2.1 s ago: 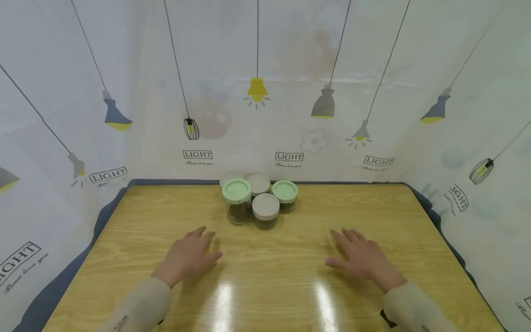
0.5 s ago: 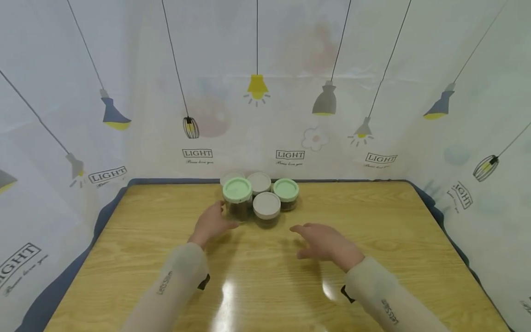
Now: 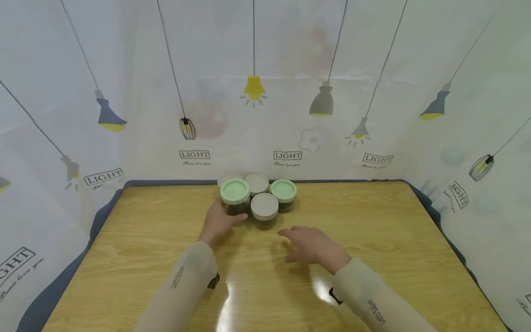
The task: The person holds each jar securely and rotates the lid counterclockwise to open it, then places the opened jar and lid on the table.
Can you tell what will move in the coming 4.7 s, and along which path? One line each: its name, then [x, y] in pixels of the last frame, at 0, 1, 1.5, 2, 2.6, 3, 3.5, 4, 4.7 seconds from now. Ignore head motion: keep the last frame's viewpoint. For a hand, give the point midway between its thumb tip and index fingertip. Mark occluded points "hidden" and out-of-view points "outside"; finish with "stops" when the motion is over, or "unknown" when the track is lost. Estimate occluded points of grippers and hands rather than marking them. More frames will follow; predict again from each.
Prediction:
tall clear glass jar: [237, 209] [236, 208] [235, 209] [230, 218] [236, 239] [250, 248] [270, 254] [283, 255] [288, 259]
mint green lid: [235, 191] [234, 190] [232, 192] [227, 199] [234, 218] [250, 225] [271, 231] [288, 233] [289, 234]
left hand: [240, 202] [240, 201] [238, 202] [234, 208] [241, 225] [256, 233] [274, 239] [289, 242] [296, 240]
right hand: [282, 242] [281, 244] [284, 244] [286, 245] [292, 245] [296, 239] [298, 234] [290, 231] [286, 231]

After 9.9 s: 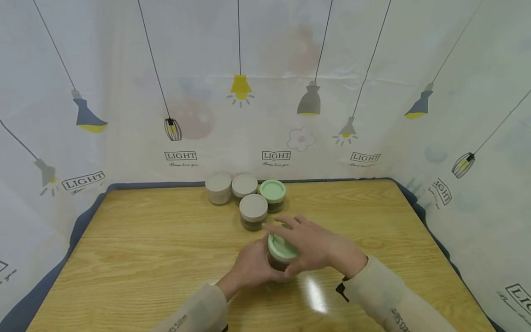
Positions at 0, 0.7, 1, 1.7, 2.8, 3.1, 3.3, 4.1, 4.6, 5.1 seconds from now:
mint green lid: [283, 246] [281, 241] [282, 244] [281, 241] [282, 246] [280, 237] [279, 238] [279, 245] [277, 235] [275, 237]
right hand: [273, 242] [274, 235] [273, 239] [271, 233] [275, 245] [271, 229] [271, 230] [273, 242] [270, 227] [270, 234]

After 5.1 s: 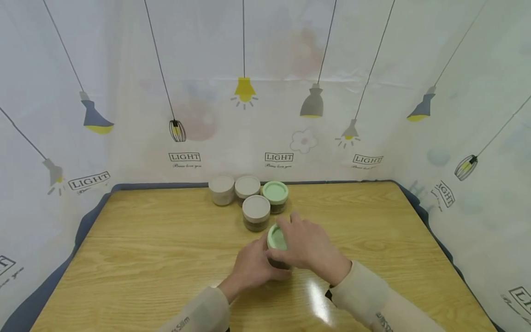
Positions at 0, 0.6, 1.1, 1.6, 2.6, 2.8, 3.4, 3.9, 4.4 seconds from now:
mint green lid: [278, 238] [280, 244] [277, 237] [278, 242] [278, 239] [278, 240] [280, 243] [282, 235] [288, 232]

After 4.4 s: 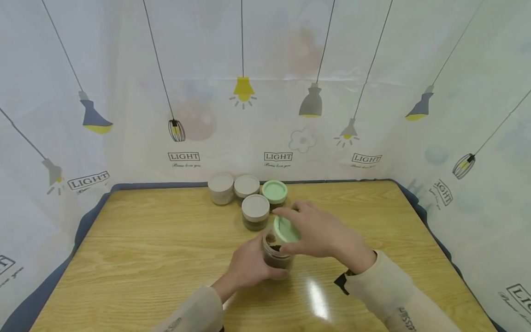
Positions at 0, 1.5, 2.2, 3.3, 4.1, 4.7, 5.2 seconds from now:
tall clear glass jar: [278, 255] [201, 241] [188, 238] stops
mint green lid: [287, 231] [254, 262] [231, 278] [206, 286] [192, 295] [180, 290] [178, 289]
left hand: [282, 247] [209, 239] [198, 237] [195, 237] [186, 241] [172, 240] [173, 238]
right hand: [277, 228] [253, 257] [232, 273] [212, 282] [203, 287] [193, 283] [190, 283]

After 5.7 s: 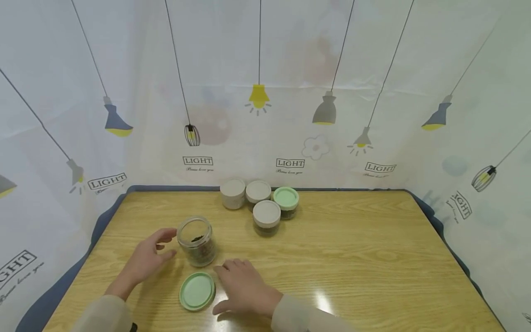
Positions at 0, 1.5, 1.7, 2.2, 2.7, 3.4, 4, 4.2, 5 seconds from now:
short jar with gray lid: [266, 218] [266, 218] [266, 218] [267, 218] [266, 217] [266, 217] [271, 219] [275, 223] [284, 244]
left hand: [182, 235] [258, 222] [262, 228] [264, 224] [268, 216] [269, 216] [274, 218] [279, 221] [285, 240]
right hand: [217, 284] [294, 243] [294, 245] [294, 247] [293, 247] [291, 248] [293, 242] [295, 238] [286, 234]

